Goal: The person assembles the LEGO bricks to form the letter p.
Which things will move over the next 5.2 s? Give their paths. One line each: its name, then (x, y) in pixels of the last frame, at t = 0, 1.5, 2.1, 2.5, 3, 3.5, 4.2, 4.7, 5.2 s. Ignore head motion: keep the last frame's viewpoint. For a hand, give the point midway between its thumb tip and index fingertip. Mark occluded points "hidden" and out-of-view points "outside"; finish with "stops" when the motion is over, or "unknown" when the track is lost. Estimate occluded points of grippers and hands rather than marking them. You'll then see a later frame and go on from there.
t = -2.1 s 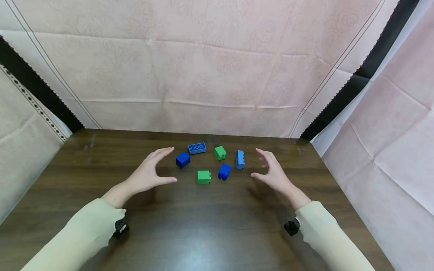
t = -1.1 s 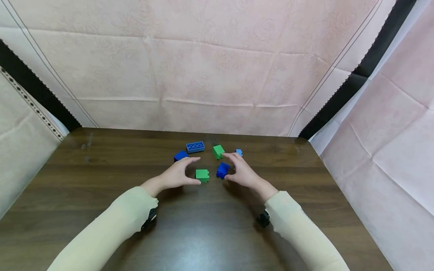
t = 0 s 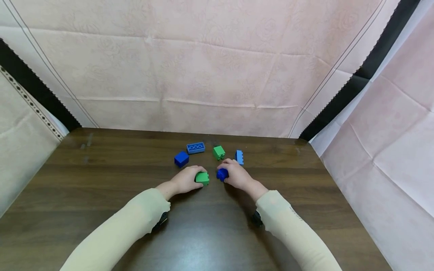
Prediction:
green square brick: (203, 178) (206, 186) (209, 189) (210, 189) (212, 188) (212, 188) (213, 193) stops
dark blue square brick: (222, 175) (236, 171) (237, 170) (236, 166) (229, 165) (219, 173) (214, 181) stops
left hand: (204, 179) (204, 187) (207, 191) stops
right hand: (219, 175) (234, 171) (236, 169) (233, 165) (227, 164) (218, 173) (213, 180) stops

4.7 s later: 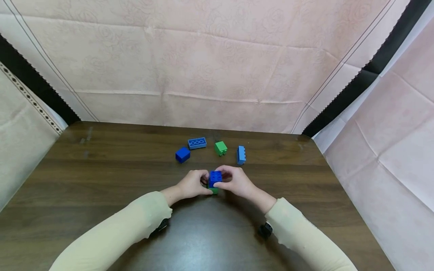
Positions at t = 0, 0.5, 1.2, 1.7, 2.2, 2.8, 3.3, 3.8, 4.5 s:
right hand: (212, 179) (213, 179) (212, 179) (215, 179) (215, 179) (225, 164) (245, 149) (243, 152) (240, 156)

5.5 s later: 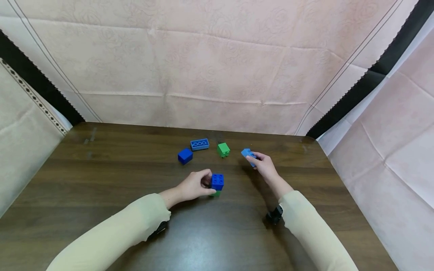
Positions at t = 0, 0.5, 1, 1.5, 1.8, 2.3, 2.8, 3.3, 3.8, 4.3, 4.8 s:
light blue long brick: (248, 156) (247, 157) (244, 159) (230, 168) (225, 173) (224, 176) (225, 177) (223, 177) (223, 176) stops
right hand: (247, 155) (244, 156) (238, 159) (223, 166) (219, 171) (218, 175) (218, 177) (213, 176) (213, 176) (220, 178) (220, 178)

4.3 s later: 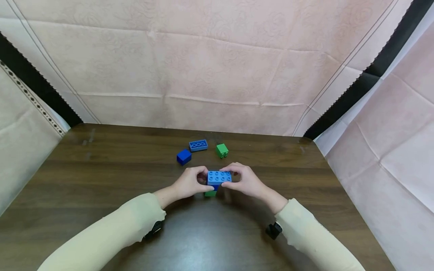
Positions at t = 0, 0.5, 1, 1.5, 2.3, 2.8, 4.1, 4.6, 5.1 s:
green square brick: (222, 151) (222, 151) (222, 151) (222, 151) (222, 150) (223, 149) (235, 151) (234, 151) (227, 156)
right hand: (219, 178) (218, 179) (218, 178) (230, 153) (223, 151) (224, 152) (232, 149) (231, 150) (222, 155)

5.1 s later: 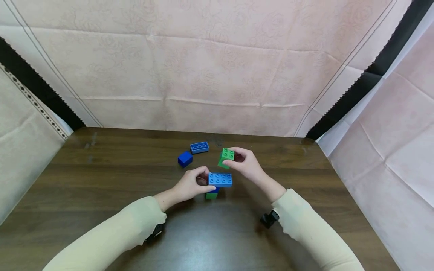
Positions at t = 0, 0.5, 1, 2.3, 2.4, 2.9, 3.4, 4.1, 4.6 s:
green square brick: (227, 157) (220, 164) (217, 170) (216, 174) (216, 174) (216, 174) (216, 174) (216, 174) (213, 175)
right hand: (222, 157) (215, 164) (212, 170) (211, 176) (212, 174) stops

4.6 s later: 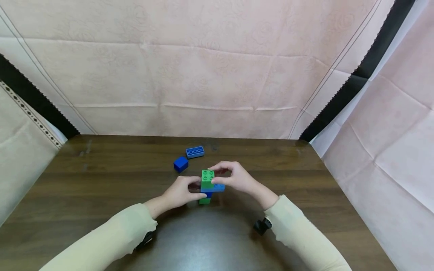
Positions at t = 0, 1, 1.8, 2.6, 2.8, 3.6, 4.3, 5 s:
green square brick: (204, 201) (192, 201) (191, 201) (191, 201) (191, 201) (192, 198) (193, 195) (193, 195)
dark blue square brick: (208, 195) (195, 195) (194, 195) (194, 195) (195, 195) (195, 192) stops
light blue long brick: (215, 188) (202, 186) (202, 186) (201, 186) (202, 186) (202, 182) (204, 179) (204, 179)
green square brick: (207, 178) (194, 179) (193, 179) (192, 179) (193, 179) (194, 175) stops
dark blue square brick: (180, 164) (180, 164) (181, 164) (189, 163) (193, 160) (208, 150) (216, 151) (217, 157)
left hand: (206, 190) (193, 189) (192, 189) (192, 189) (192, 189) (192, 185) (194, 182) (195, 178)
right hand: (209, 176) (188, 158) (181, 162) (189, 163) (192, 160) (205, 149) (213, 151) (215, 156)

